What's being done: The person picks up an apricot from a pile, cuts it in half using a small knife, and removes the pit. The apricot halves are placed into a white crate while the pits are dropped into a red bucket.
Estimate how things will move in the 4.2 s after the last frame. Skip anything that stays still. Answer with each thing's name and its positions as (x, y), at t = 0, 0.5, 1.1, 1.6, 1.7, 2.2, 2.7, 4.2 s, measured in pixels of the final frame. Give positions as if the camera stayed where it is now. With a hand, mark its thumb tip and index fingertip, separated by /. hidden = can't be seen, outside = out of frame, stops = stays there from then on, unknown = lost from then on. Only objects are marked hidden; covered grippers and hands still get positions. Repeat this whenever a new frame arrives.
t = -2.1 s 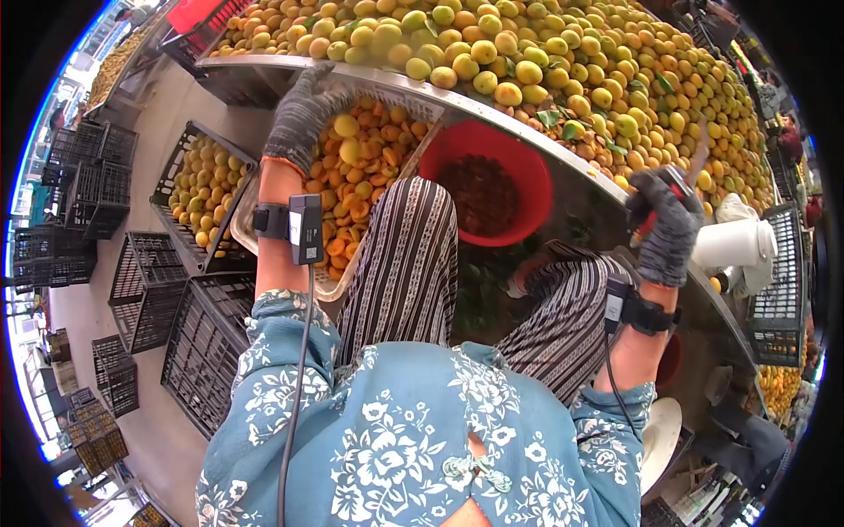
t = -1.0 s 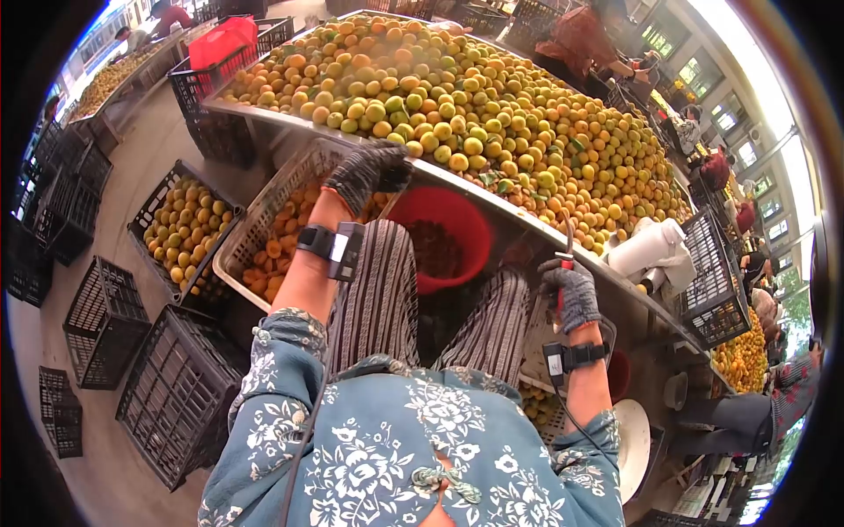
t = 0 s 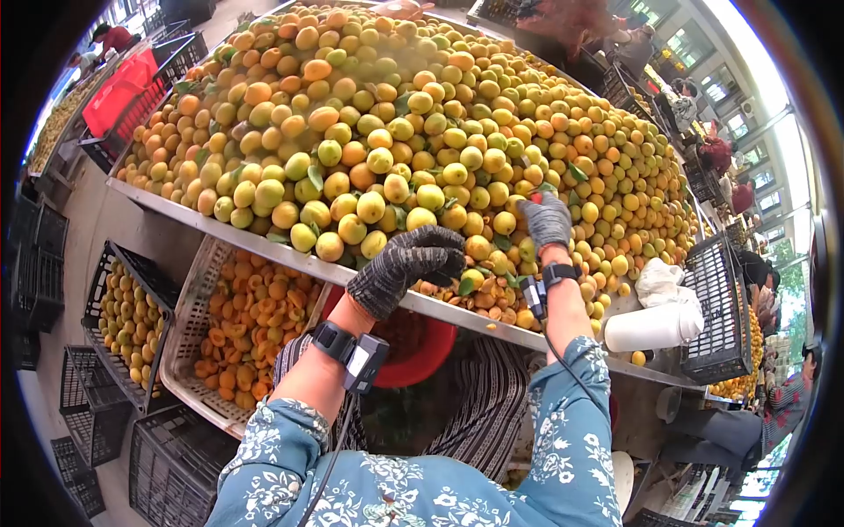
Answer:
small curved knife with red handle: (537, 196) (545, 187) (499, 221) (491, 255) (487, 256) (489, 265) (463, 275) (457, 260)
yellow-orange apricot: hidden hidden (457, 238) (441, 224) (443, 226) (445, 228) (440, 222) (448, 237)
left hand: (447, 251)/(461, 242) (443, 230)/(457, 214) (455, 256)/(462, 227) (449, 251)/(450, 208) (448, 252)/(454, 208) (447, 253)/(456, 208) (449, 252)/(455, 211) (435, 226)/(458, 234)
right hand: (520, 203)/(536, 204) (523, 188)/(534, 187) (473, 232)/(473, 226) (491, 264)/(479, 265) (488, 264)/(478, 267) (499, 268)/(480, 273) (462, 280)/(454, 285) (445, 272)/(444, 267)

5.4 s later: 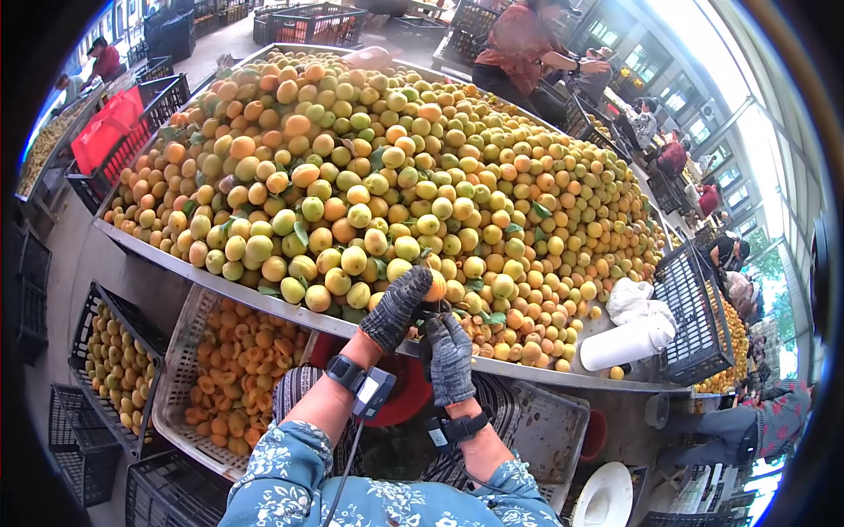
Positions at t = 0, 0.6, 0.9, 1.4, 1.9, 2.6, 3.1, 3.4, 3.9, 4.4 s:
small curved knife with red handle: (442, 311) (436, 314) (441, 310) (435, 307) (426, 311) (460, 286) (488, 286) (483, 288) (527, 269) (498, 275)
yellow-orange apricot: (431, 285) (428, 289) (432, 289) (427, 287) (425, 289) (439, 300) (453, 295) (441, 300) (446, 314) (443, 315)
left hand: (427, 275)/(436, 275) (429, 276)/(438, 268) (437, 283)/(446, 284) (419, 268)/(435, 272) (416, 269)/(434, 275) (436, 291)/(445, 288) (432, 287)/(448, 301) (433, 299)/(441, 291) (458, 332)/(469, 307) (453, 339)/(461, 323)
right hand: (431, 322)/(426, 311) (429, 325)/(424, 321) (433, 318)/(427, 308) (429, 317)/(434, 302) (428, 312)/(414, 311) (441, 302)/(444, 285) (469, 297)/(466, 279) (461, 303)/(462, 286) (496, 265)/(490, 259) (458, 274)/(458, 266)

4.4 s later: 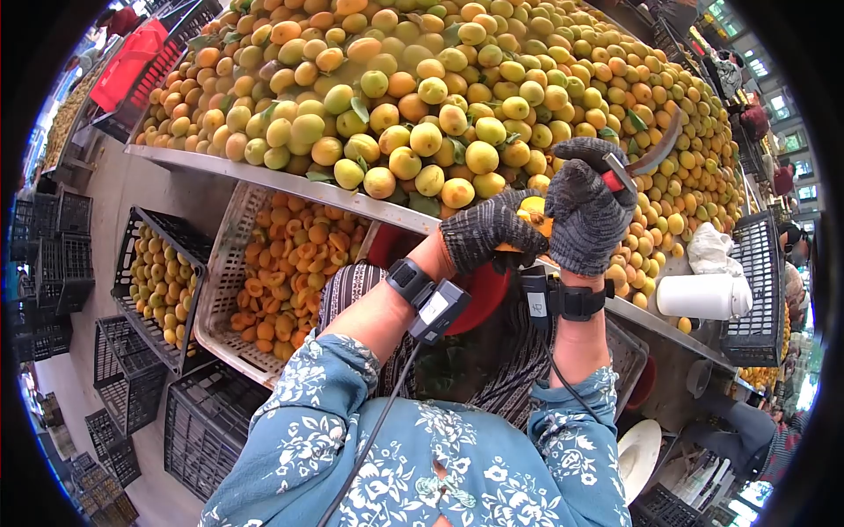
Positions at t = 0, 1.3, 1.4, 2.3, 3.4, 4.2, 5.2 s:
small curved knife with red handle: (620, 173) (611, 167) (610, 170) (554, 188) (522, 140) (595, 178) (549, 210)
yellow-orange apricot: (534, 215) (538, 218) (538, 218) (521, 196) hidden hidden hidden
yellow-green apricot: hidden hidden hidden hidden hidden (545, 183) (509, 160)
left hand: (545, 246)/(554, 228) (543, 241)/(550, 206) (542, 240)/(549, 203) (540, 221)/(525, 196) (353, 176)/(350, 157) (555, 204)/(551, 173) (513, 161)/(525, 140)
right hand: (570, 161)/(567, 152) (581, 152)/(567, 157) (587, 154)/(569, 159) (526, 200)/(534, 190) (521, 162)/(530, 140) (573, 185)/(567, 166) (550, 211)/(538, 212)

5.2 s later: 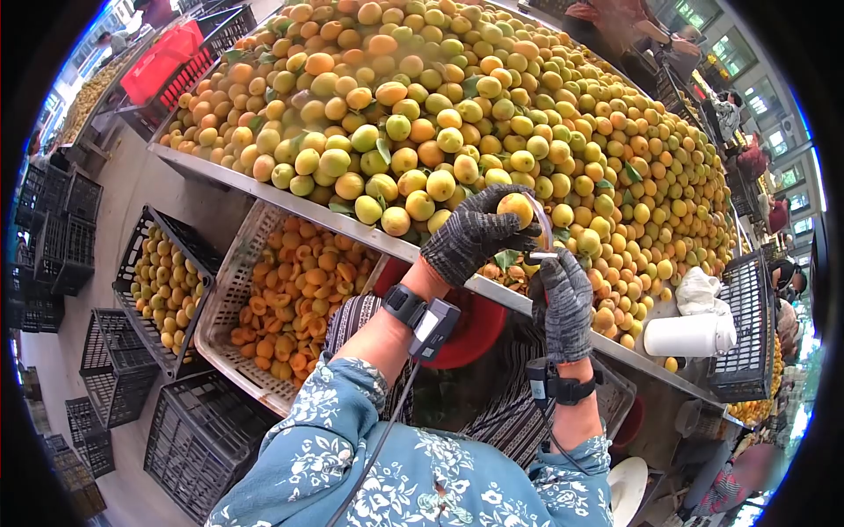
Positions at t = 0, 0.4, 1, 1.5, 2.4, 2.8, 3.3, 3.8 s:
small curved knife with red handle: (546, 256) (536, 249) (535, 245) (519, 244) (533, 249) (522, 250) (534, 242) (532, 244)
yellow-green apricot: (514, 211) (518, 224) (526, 223) (511, 222) (523, 227) (511, 212) (522, 222) (518, 227)
left hand: (518, 212)/(529, 193) (529, 235)/(537, 218) (534, 227)/(539, 216) (516, 216)/(520, 212) (527, 220)/(534, 209) (508, 212)/(512, 202) (520, 215)/(534, 210) (522, 222)/(533, 215)
right hand: (546, 256)/(536, 256) (531, 253)/(526, 248) (528, 255)/(524, 244) (509, 257)/(506, 247) (519, 257)/(518, 248) (512, 265)/(506, 255) (521, 258)/(522, 242) (518, 263)/(524, 244)

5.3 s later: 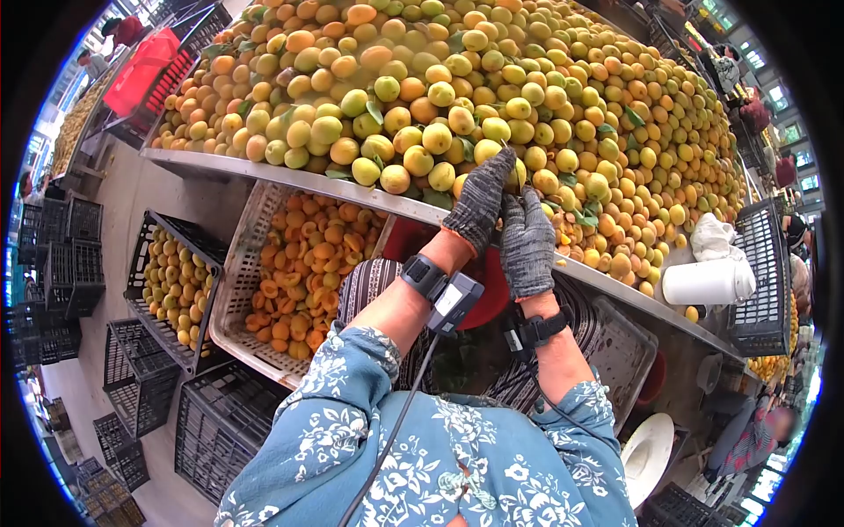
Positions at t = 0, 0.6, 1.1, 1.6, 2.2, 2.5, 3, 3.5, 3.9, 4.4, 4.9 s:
small curved knife with red handle: (518, 194) (536, 196) (519, 197) (513, 198) (522, 209) (544, 218) (546, 168) (548, 181) (552, 174) (532, 178) (535, 169)
yellow-green apricot: (513, 174) (523, 177) (510, 176) (506, 175) (518, 181) (519, 187) (522, 187) (527, 199) hidden hidden hidden
left hand: (506, 152)/(518, 157) (528, 182)/(540, 168) (505, 149)/(520, 164) (500, 148)/(518, 163) (515, 168)/(516, 176) (514, 169)/(518, 169) (511, 156)/(528, 184) (538, 214)/(547, 186) (535, 204)/(540, 184) (530, 184)/(536, 186) (526, 190)/(527, 182)
right hand: (509, 201)/(515, 191) (520, 219)/(519, 199) (511, 214)/(519, 200) (502, 209)/(503, 202) (523, 206)/(516, 220) (539, 232)/(535, 229) (524, 181)/(535, 166) (536, 188)/(543, 175) (537, 182)/(542, 177) (528, 187)/(536, 172) (523, 174)/(534, 171)

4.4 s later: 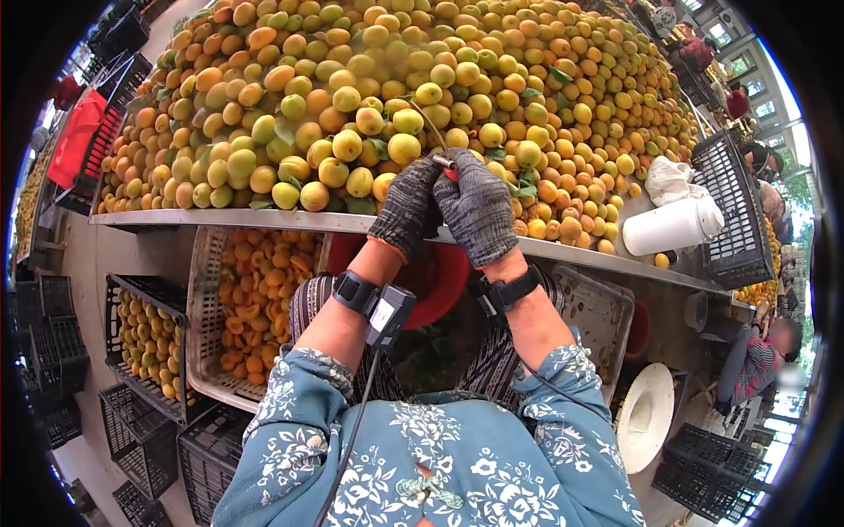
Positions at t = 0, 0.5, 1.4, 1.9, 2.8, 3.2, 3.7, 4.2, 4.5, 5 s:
small curved knife with red handle: (444, 162) (446, 152) (470, 143) (456, 187) (449, 177) (443, 183) (446, 173) (434, 172) (430, 171) (428, 176)
yellow-green apricot: hidden hidden (444, 172) (422, 149) (437, 160) (433, 168) (434, 157) (423, 153) stops
left hand: (446, 169)/(455, 169) (444, 176)/(444, 167) (435, 154)/(447, 158) (399, 134)/(420, 146) (425, 140)/(439, 156) (426, 140)/(440, 149) (428, 140)/(446, 154) (415, 135)/(425, 133) stops
right hand: (441, 173)/(448, 155) (434, 161)/(447, 154) (456, 153)/(455, 152) (449, 197)/(445, 199) (438, 193)/(446, 178) (433, 194)/(443, 181) (437, 186)/(446, 169) (424, 183)/(430, 171) (427, 187)/(433, 174) (417, 185)/(417, 177)

